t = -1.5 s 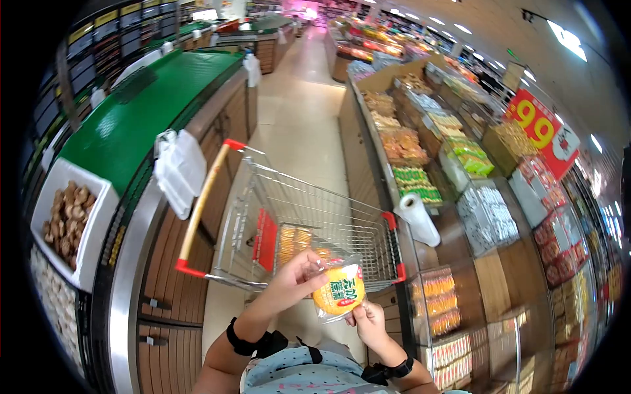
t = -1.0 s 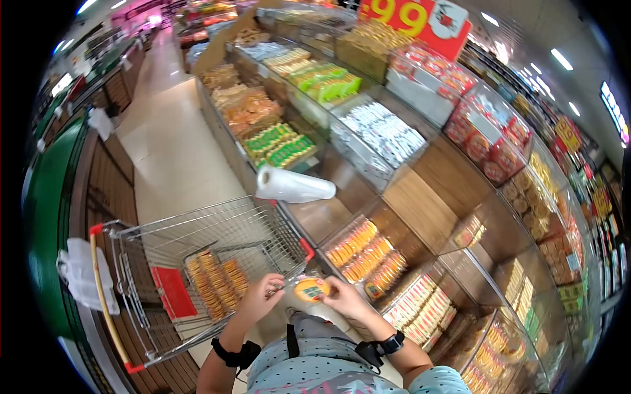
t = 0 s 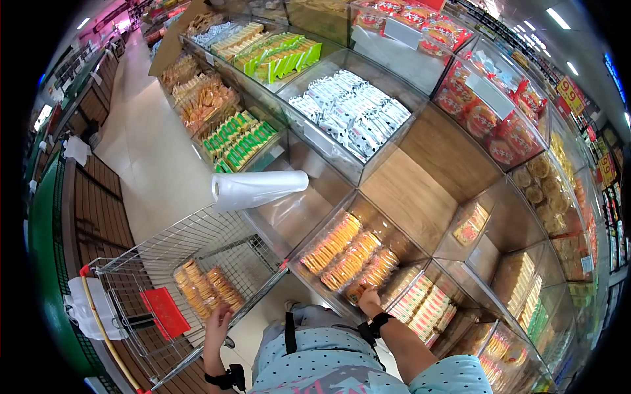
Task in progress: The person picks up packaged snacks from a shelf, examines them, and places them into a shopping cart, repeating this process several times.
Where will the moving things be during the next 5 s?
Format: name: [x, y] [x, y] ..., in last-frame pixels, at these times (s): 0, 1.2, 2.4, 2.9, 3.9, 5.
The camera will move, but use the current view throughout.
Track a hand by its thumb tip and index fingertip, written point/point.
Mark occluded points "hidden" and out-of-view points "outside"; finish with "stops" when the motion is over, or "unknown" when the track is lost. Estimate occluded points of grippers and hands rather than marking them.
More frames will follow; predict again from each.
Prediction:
round yellow cracker packet: hidden hidden hidden [186, 263] [197, 264] [264, 393]
left hand: [229, 314]/[228, 307] [224, 311]/[224, 304] [200, 313]/[200, 308] [194, 301]/[192, 296] [197, 301]/[198, 299] [249, 371]/[246, 369]
right hand: [363, 290]/[371, 289] [349, 298]/[350, 300] [370, 283]/[381, 275] [212, 275]/[212, 271] [210, 263]/[213, 262] [309, 364]/[309, 366]

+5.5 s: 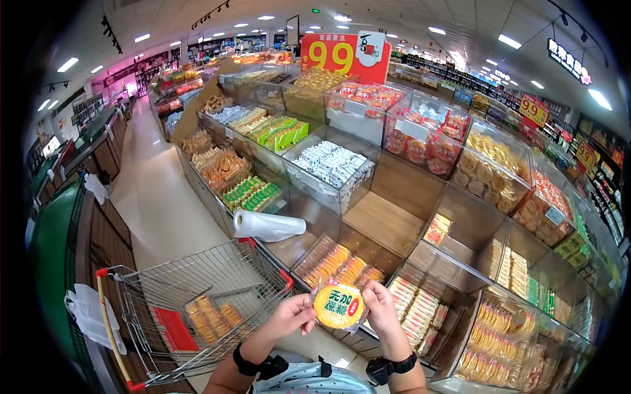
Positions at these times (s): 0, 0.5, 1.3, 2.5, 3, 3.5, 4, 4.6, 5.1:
round yellow cracker packet: [338, 305] [322, 295] [332, 304] [348, 287] [353, 288] hidden hidden hidden hidden
left hand: [313, 309]/[310, 315] [309, 262]/[308, 273] [319, 272]/[324, 275] [353, 296]/[353, 301] [350, 308]/[351, 310] [356, 310]/[356, 307] [355, 303]/[354, 307] [351, 312]/[352, 312] [353, 298]/[355, 298]
right hand: [366, 289]/[361, 297] [338, 316]/[343, 320] [346, 320]/[348, 324] [348, 300]/[351, 302] [356, 287]/[362, 283] [371, 270]/[376, 264] [372, 271]/[375, 268] [365, 283]/[380, 279] [376, 272]/[381, 275]

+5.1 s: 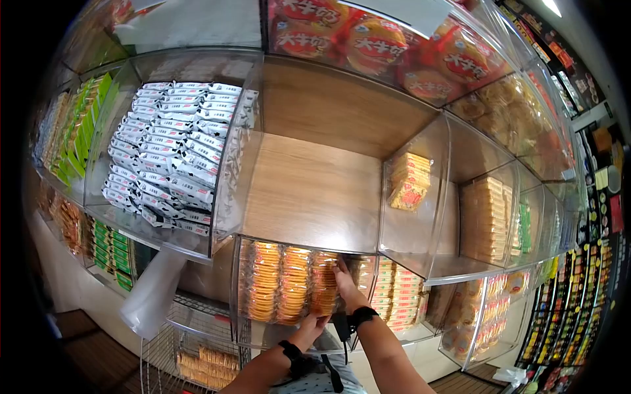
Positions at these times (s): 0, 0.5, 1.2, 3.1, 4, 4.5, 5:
left hand: [321, 312]/[323, 308] [318, 314]/[323, 311] [318, 328]/[321, 325] unknown
right hand: [332, 265]/[337, 257] [326, 308]/[344, 300] [330, 332]/[340, 316] unknown

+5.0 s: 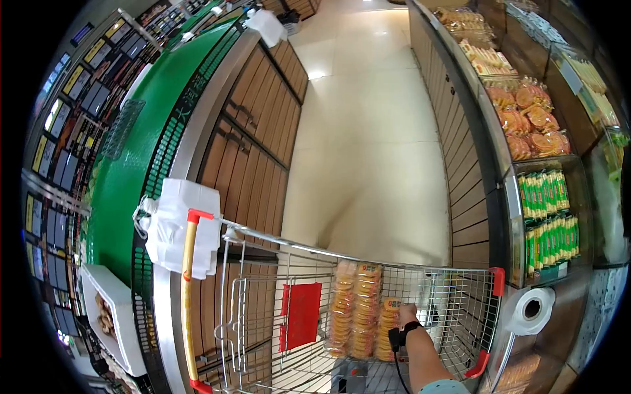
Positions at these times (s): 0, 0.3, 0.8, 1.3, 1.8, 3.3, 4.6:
round yellow cracker packet: [391, 307] [391, 307] [388, 311] [390, 308] [359, 350] hidden outside

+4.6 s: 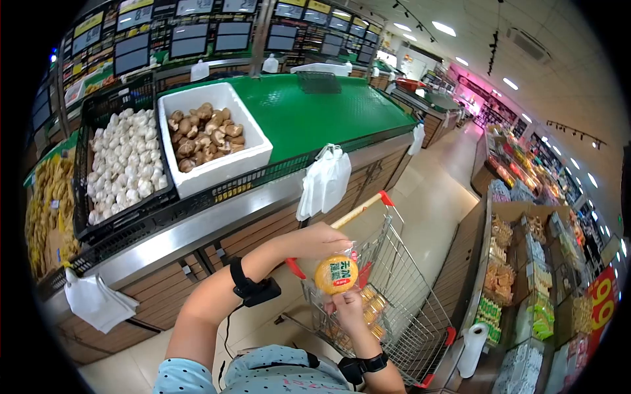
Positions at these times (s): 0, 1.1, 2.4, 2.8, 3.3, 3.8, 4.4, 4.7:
round yellow cracker packet: [336, 274] outside outside hidden hidden hidden hidden hidden
left hand: [350, 246]/[339, 251] [423, 377]/[424, 376] [399, 369]/[399, 368] [398, 367]/[398, 365] [389, 349]/[388, 347] [402, 314]/[402, 312] [380, 320]/[383, 319] [385, 316]/[386, 315]
right hand: [332, 294]/[328, 302] outside outside outside outside [447, 383]/[451, 379] [410, 344]/[410, 342] [410, 348]/[410, 346]

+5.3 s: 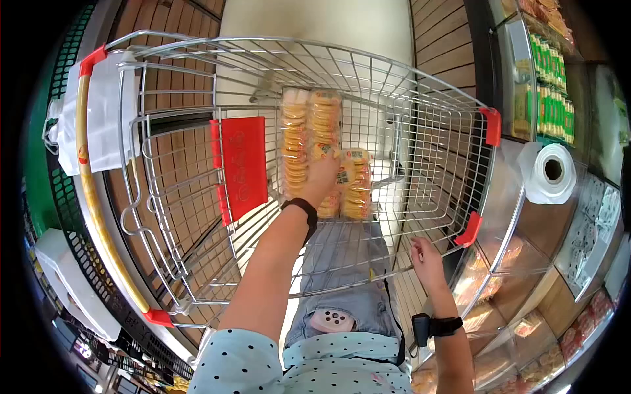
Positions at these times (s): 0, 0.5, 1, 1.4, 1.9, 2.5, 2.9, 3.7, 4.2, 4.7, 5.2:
round yellow cracker packet: [341, 174] [336, 177] [353, 190] [479, 324] outside outside outside outside [501, 331] [496, 301] [500, 305]
left hand: [331, 172]/[334, 164] [337, 174]/[338, 161] [359, 203]/[355, 189] [475, 338]/[472, 325] outside/[496, 393] outside outside outside [455, 365]/[457, 357] [369, 362]/[370, 354] [433, 348]/[434, 342]
right hand: [414, 249]/[416, 240] [415, 248]/[414, 242] [419, 251]/[420, 244] [492, 323]/[487, 307] outside/[515, 383] outside outside outside [504, 330]/[509, 326] [498, 305]/[501, 304] [496, 313]/[501, 310]

